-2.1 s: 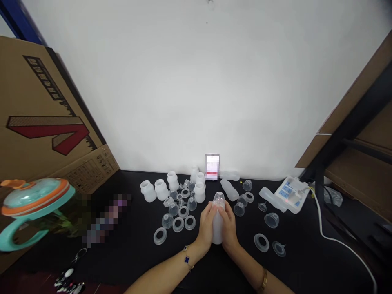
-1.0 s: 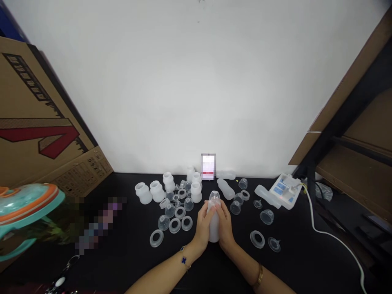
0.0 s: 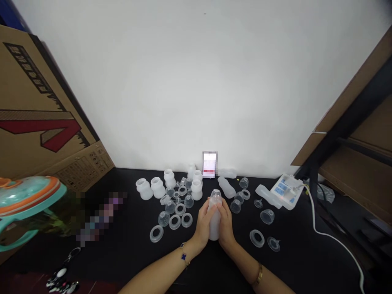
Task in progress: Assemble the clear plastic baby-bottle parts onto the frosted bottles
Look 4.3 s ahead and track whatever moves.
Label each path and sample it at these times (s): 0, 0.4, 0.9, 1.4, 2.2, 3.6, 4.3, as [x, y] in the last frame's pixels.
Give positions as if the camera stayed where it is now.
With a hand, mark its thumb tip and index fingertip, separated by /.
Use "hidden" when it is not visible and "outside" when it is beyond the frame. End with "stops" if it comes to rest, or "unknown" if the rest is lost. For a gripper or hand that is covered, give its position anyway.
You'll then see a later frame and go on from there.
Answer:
left hand: [216, 204]/[218, 199] [209, 200]/[215, 202] [210, 200]/[217, 205] [209, 200]/[216, 206] [216, 204]/[221, 200] [209, 199]/[216, 204] [212, 200]/[217, 199]

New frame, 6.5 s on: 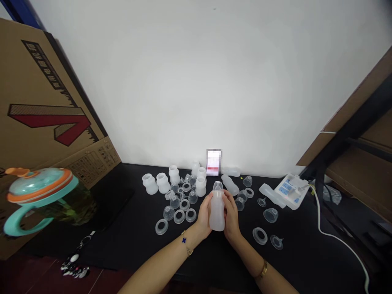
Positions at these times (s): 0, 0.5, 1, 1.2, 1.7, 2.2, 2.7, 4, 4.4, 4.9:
frosted baby bottle with clear cap: [217, 207] [217, 208] [216, 207] [216, 206] [217, 207] [221, 203] [272, 187] [294, 207] [294, 206] [299, 211]
left hand: [213, 191]/[222, 195] [213, 192]/[220, 196] [212, 191]/[219, 194] [213, 191]/[219, 194] [213, 191]/[220, 196] [216, 193]/[226, 199] [220, 198]/[229, 205] stops
right hand: [223, 195]/[222, 192] [223, 195]/[222, 187] [223, 195]/[222, 187] [223, 195]/[222, 186] [224, 194]/[223, 185] [228, 190]/[225, 185] [275, 182]/[291, 175] [290, 193]/[304, 190] [291, 192]/[304, 188] [274, 185]/[272, 181]

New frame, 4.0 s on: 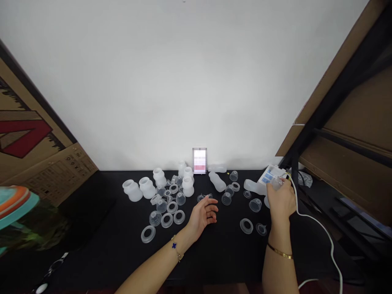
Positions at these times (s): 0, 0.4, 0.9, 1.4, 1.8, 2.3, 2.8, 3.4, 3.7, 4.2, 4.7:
clear plastic collar ring: [235, 187] [235, 187] [235, 187] [235, 186] [235, 188] [225, 182] [199, 190] [198, 189] [199, 192] [202, 188] [203, 188]
clear silicone nipple: [202, 198] [202, 198] [202, 198] [202, 198] [202, 198] [202, 198] [202, 198] [208, 198] [210, 198] [215, 190] [213, 190]
left hand: [207, 195]/[217, 202] [208, 195]/[217, 202] [207, 195]/[217, 202] [207, 194]/[216, 201] [205, 193]/[214, 199] [207, 193]/[209, 190] [206, 191]/[202, 186] [206, 191]/[200, 185] [207, 195]/[199, 187] [202, 188]/[202, 185] [200, 186]/[203, 186]
right hand: [270, 183]/[282, 178] [271, 182]/[282, 176] [256, 176]/[254, 173] [241, 188]/[234, 182] [239, 189]/[233, 186] [226, 183]/[222, 177] [210, 195]/[205, 184] [215, 199]/[207, 195] [213, 194]/[209, 193] [216, 185]/[219, 186] [215, 185]/[215, 186]

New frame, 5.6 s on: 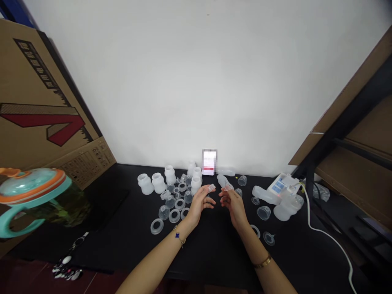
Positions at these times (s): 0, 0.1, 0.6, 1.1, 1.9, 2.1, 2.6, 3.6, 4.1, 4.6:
clear plastic collar ring: [211, 188] [210, 188] [211, 188] [210, 188] [216, 193] [217, 195] stops
clear silicone nipple: [226, 189] [226, 190] [223, 191] [221, 195] [217, 195] stops
left hand: [208, 187]/[212, 187] [208, 187]/[212, 187] [208, 187]/[212, 187] [206, 186]/[212, 187] [217, 197]/[215, 187] [219, 199]/[216, 189] stops
right hand: [226, 187]/[222, 189] [225, 188]/[222, 189] [221, 190]/[223, 190] [219, 193]/[221, 192] [216, 199]/[216, 188] [217, 198]/[218, 186] [217, 198]/[220, 188] [221, 192]/[219, 189] stops

